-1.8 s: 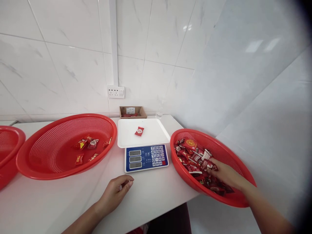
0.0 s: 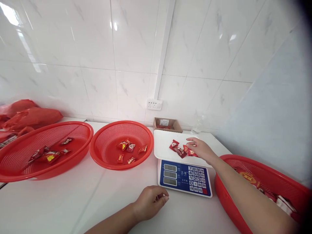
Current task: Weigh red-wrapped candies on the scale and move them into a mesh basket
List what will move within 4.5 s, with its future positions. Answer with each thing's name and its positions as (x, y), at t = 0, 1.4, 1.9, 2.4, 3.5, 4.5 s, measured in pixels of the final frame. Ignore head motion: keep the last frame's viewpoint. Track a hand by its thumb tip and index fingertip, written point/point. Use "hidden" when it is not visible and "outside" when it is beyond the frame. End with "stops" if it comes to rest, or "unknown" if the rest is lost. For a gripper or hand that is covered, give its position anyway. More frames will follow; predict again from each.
red candy packet with white print: hidden hidden hidden (227, 178) (194, 149) (183, 148)
right hand: (187, 144)/(186, 141) (248, 205)/(239, 196) (226, 178)/(221, 171) (225, 183)/(217, 173) (191, 140)/(191, 139) (177, 148)/(181, 143)

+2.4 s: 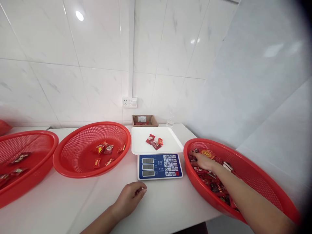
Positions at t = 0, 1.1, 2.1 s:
red candy packet with white print: (193, 159) (167, 140) (158, 141)
right hand: (192, 163)/(186, 156) (164, 132)/(164, 132) (153, 142)/(156, 137)

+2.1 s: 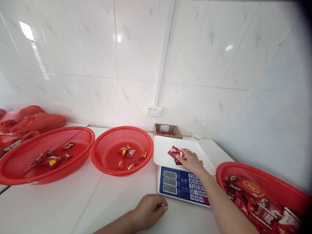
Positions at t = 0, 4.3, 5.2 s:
left hand: (165, 207)/(168, 210) (106, 171)/(104, 169) (262, 209)/(254, 207)

